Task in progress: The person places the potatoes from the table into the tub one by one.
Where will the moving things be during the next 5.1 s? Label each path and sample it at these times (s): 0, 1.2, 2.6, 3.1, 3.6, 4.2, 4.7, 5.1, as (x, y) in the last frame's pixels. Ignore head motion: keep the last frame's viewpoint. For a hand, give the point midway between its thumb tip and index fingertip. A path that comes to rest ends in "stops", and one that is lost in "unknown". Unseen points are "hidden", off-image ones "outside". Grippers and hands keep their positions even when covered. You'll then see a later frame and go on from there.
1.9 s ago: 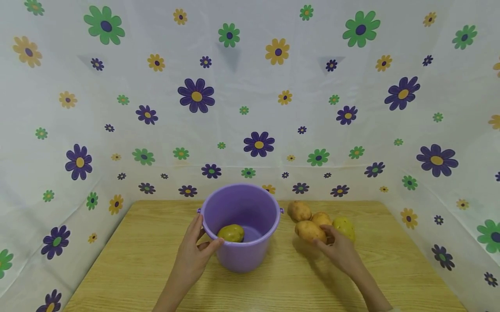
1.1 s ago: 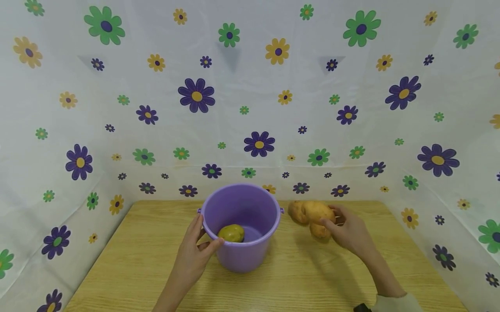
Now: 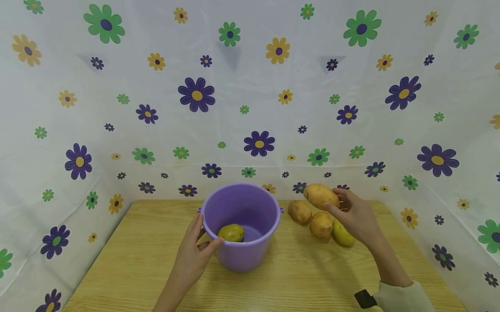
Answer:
tan oval potato: (321, 197) (281, 193) (254, 223) (252, 228) stops
right hand: (327, 196) (287, 192) (262, 203) (262, 203) (265, 202) (282, 198) (297, 199) (311, 199)

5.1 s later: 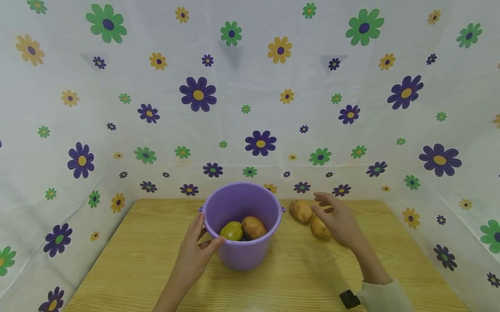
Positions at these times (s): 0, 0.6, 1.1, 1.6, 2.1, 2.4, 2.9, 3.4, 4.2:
right hand: (312, 199) (339, 203) (354, 206) (356, 212) (351, 222) (350, 226) (348, 230) stops

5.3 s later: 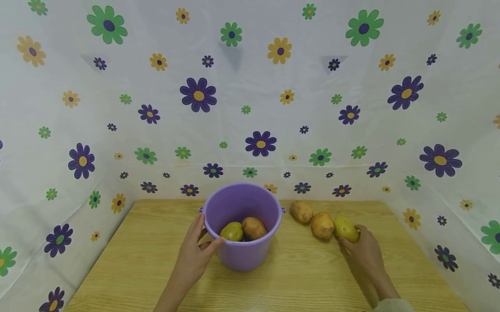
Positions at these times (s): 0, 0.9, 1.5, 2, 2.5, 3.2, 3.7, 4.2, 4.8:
yellow-green potato: (346, 230) (357, 224) (365, 210) (369, 196) (371, 195) (361, 193) (339, 192) (313, 192) (279, 194)
right hand: (348, 231) (357, 224) (363, 211) (370, 197) (372, 196) (361, 195) (339, 194) (314, 194) (281, 197)

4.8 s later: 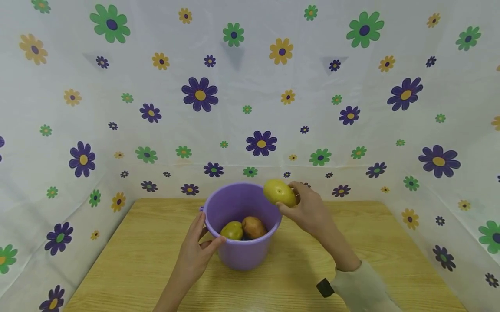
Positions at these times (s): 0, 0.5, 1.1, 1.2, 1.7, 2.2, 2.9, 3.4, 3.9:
yellow-green potato: (280, 193) (255, 204) (238, 231) stops
right hand: (282, 197) (259, 206) (245, 216) (245, 216) (246, 217) (251, 211) (267, 204) (278, 203) (293, 202)

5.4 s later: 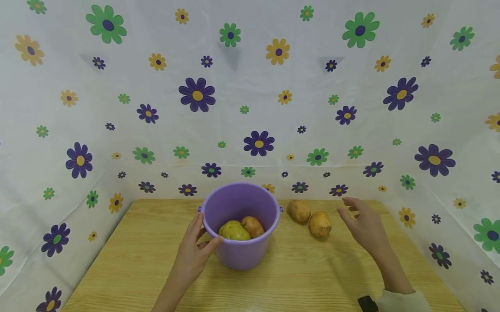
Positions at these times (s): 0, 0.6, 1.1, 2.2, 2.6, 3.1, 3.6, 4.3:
right hand: (338, 202) (337, 208) (333, 217) (325, 226) (325, 225) stops

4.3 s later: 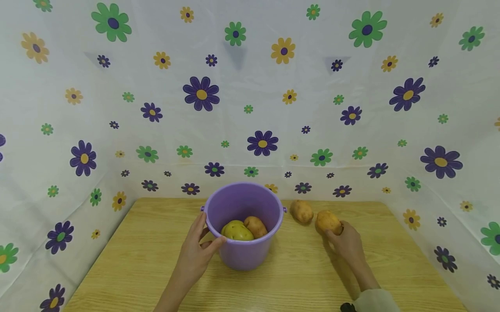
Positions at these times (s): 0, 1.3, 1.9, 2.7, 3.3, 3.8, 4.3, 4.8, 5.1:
orange-brown potato: (329, 223) (336, 206) (342, 195) (339, 195) (317, 192) (292, 189) (263, 192) (247, 197) (244, 212)
right hand: (332, 225) (338, 210) (344, 198) (341, 198) (321, 196) (297, 192) (269, 195) (253, 198) (251, 199)

